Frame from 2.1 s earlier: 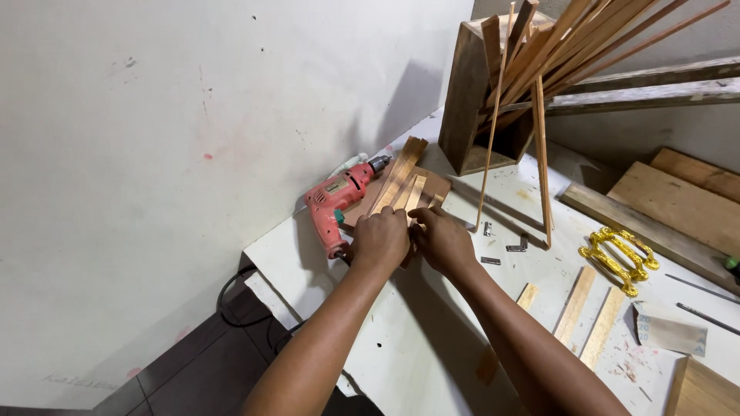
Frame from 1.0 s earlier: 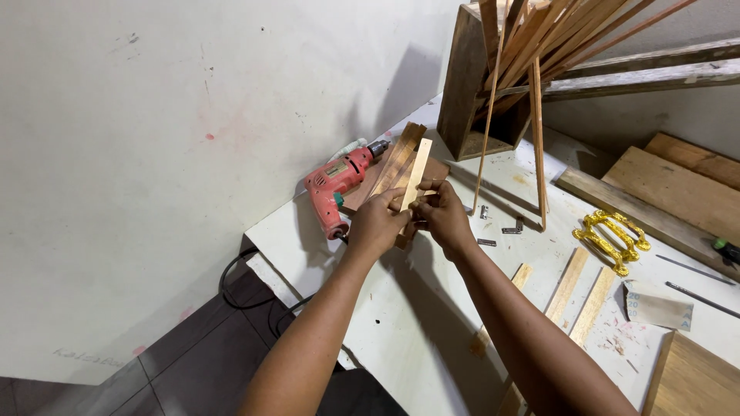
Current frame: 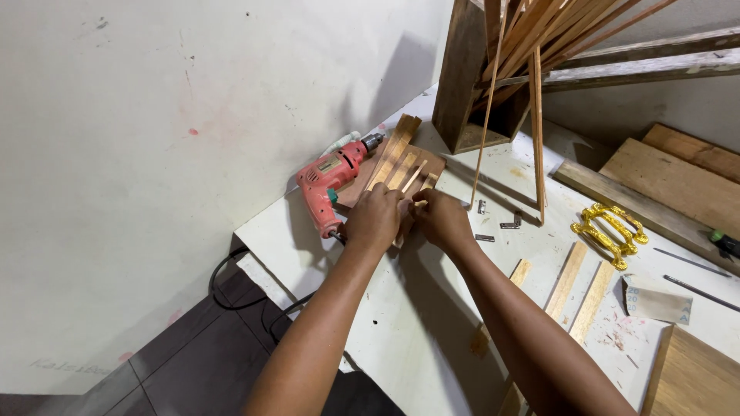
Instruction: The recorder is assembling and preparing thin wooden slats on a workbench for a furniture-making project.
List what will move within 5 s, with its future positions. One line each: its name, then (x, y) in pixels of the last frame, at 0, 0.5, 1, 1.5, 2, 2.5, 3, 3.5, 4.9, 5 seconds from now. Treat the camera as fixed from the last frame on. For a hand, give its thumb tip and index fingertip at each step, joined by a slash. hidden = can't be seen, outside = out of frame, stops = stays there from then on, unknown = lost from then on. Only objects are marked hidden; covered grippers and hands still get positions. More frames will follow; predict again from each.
short tan wooden slat: (424, 188) (417, 202) (421, 192) (422, 187) (436, 195) (525, 252) (568, 307) (538, 320) (565, 311) (567, 311)
left hand: (403, 205)/(398, 198) (409, 222)/(403, 210) (413, 206)/(409, 194) (421, 208)/(414, 196) (429, 217)/(426, 198) (509, 251)/(501, 235) (553, 309)/(550, 288) (523, 303)/(518, 284) (664, 343)/(668, 313) (697, 359)/(703, 327)
right hand: (412, 207)/(416, 198) (415, 209)/(426, 197) (424, 195)/(435, 175) (422, 185)/(417, 186) (435, 190)/(426, 196) (522, 236)/(524, 228) (562, 294)/(569, 273) (539, 293)/(544, 273) (680, 345)/(684, 319) (716, 364)/(723, 340)

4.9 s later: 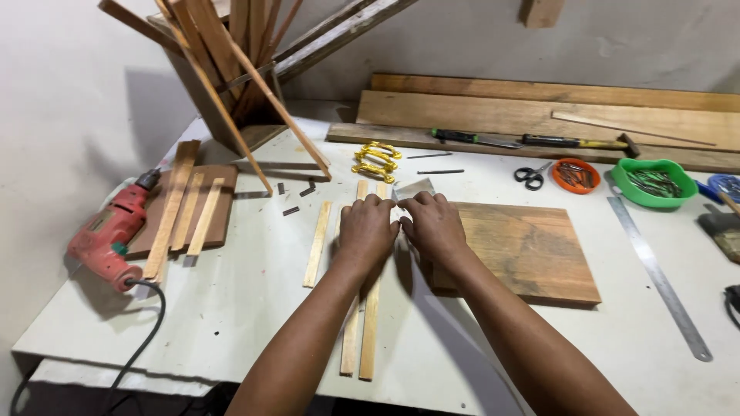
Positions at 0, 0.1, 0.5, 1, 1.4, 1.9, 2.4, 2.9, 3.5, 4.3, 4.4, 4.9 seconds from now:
long pale wooden slat: (372, 289) (372, 289) (372, 289) (372, 289) (372, 289) (372, 289) (354, 291) (370, 238) (496, 228) (512, 234) stops
left hand: (397, 225)/(392, 205) (415, 224)/(410, 203) (477, 229)/(471, 206) (538, 241)/(535, 219) (510, 238)/(509, 216) (375, 260)/(362, 247) (372, 262)/(351, 252) (378, 240)/(365, 225) (504, 234)/(497, 225) (501, 231)/(495, 215) (489, 228)/(484, 211) (424, 206)/(417, 188)
right hand: (404, 221)/(400, 204) (423, 221)/(421, 204) (484, 225)/(486, 209) (547, 239)/(550, 222) (517, 229)/(518, 215) (384, 242)/(373, 225) (370, 245)/(360, 230) (387, 223)/(381, 211) (523, 235)/(526, 225) (505, 232)/(507, 214) (493, 228)/(493, 212) (432, 205)/(432, 187)

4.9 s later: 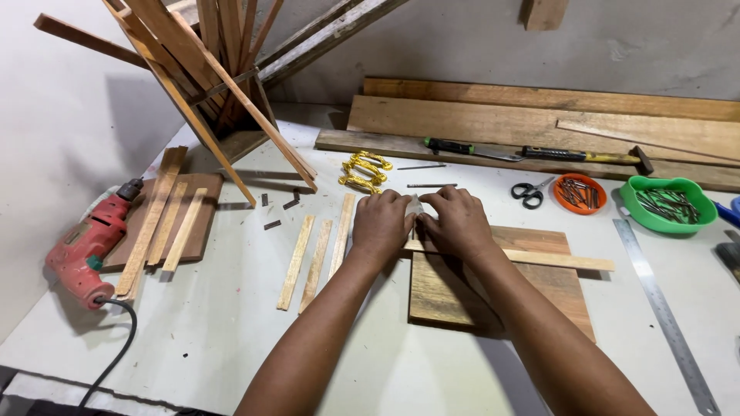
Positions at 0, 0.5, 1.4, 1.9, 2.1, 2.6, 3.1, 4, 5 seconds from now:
long pale wooden slat: (509, 255) (509, 255) (509, 255) (499, 246) stops
small piece of sandpaper: (413, 206) (399, 198) (479, 225) (485, 244) (485, 244) (541, 250) (514, 247) (538, 247) (514, 245)
left hand: (414, 218)/(408, 199) (397, 203)/(389, 194) (478, 228)/(475, 222) (489, 256)/(476, 236) (485, 270)/(473, 245) (497, 282)/(476, 246) (497, 281)/(483, 246) (495, 284)/(482, 244) (489, 282)/(473, 244)
right hand: (422, 217)/(423, 198) (412, 195)/(415, 191) (488, 250)/(487, 228) (502, 263)/(493, 243) (497, 263)/(492, 242) (551, 270)/(541, 249) (510, 268)/(508, 250) (538, 265)/(533, 248) (514, 265)/(510, 248)

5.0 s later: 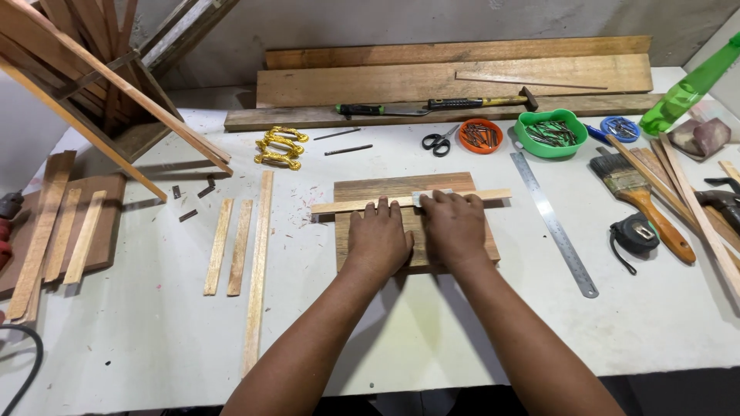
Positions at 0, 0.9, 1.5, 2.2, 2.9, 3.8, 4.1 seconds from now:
small piece of sandpaper: (428, 198) (462, 193) (420, 198) (393, 201) (442, 193) (401, 200) (396, 199)
left hand: (408, 234)/(390, 202) (404, 239)/(374, 203) (383, 232)/(369, 205) (383, 232)/(374, 206) (382, 232)/(369, 203) (395, 229)/(391, 198) (415, 232)/(398, 198)
right hand: (428, 214)/(423, 200) (467, 207)/(462, 194) (422, 216)/(416, 202) (392, 214)/(388, 204) (440, 210)/(438, 198) (421, 207)/(416, 189) (426, 214)/(425, 206)

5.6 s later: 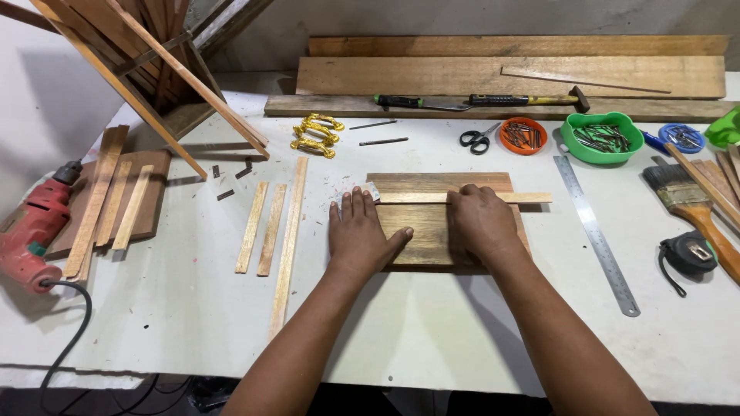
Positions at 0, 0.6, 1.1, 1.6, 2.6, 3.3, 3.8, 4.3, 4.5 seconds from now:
small piece of sandpaper: (363, 192) (402, 194) (399, 195) (391, 193) (376, 195) (437, 191) (451, 194) (501, 191) (498, 191)
left hand: (409, 230)/(363, 190) (445, 238)/(408, 192) (445, 242)/(409, 195) (431, 232)/(397, 192) (418, 231)/(382, 195) (469, 232)/(457, 191) (448, 238)/(433, 189) (465, 229)/(442, 194) (460, 229)/(445, 195)
right hand: (456, 212)/(457, 202) (448, 210)/(448, 200) (446, 207)/(446, 198) (458, 210)/(455, 183) (455, 208)/(454, 186) (463, 201)/(458, 186) (446, 211)/(446, 197) (500, 209)/(505, 192) (492, 209)/(498, 192)

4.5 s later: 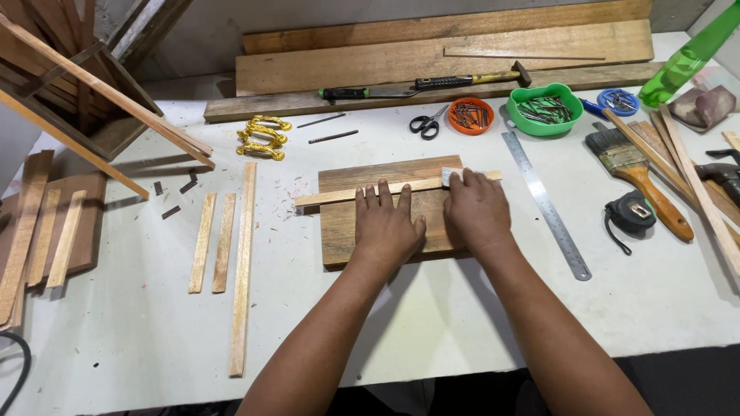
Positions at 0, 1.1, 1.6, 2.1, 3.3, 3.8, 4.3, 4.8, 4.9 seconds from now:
small piece of sandpaper: (456, 176) (423, 183) (474, 179) (413, 184) (402, 185) (439, 176) (384, 185) (413, 179) (382, 184)
left hand: (421, 217)/(404, 185) (401, 212)/(395, 184) (400, 218)/(390, 185) (403, 214)/(391, 184) (379, 215)/(363, 190) (378, 217)/(362, 187) (376, 223)/(355, 189) (372, 227)/(341, 191) (370, 231)/(340, 193)
right hand: (451, 195)/(456, 177) (423, 203)/(416, 182) (487, 193)/(472, 176) (410, 207)/(402, 188) (398, 204)/(393, 190) (439, 196)/(431, 181) (383, 206)/(378, 191) (405, 195)/(405, 184) (376, 203)/(372, 187)

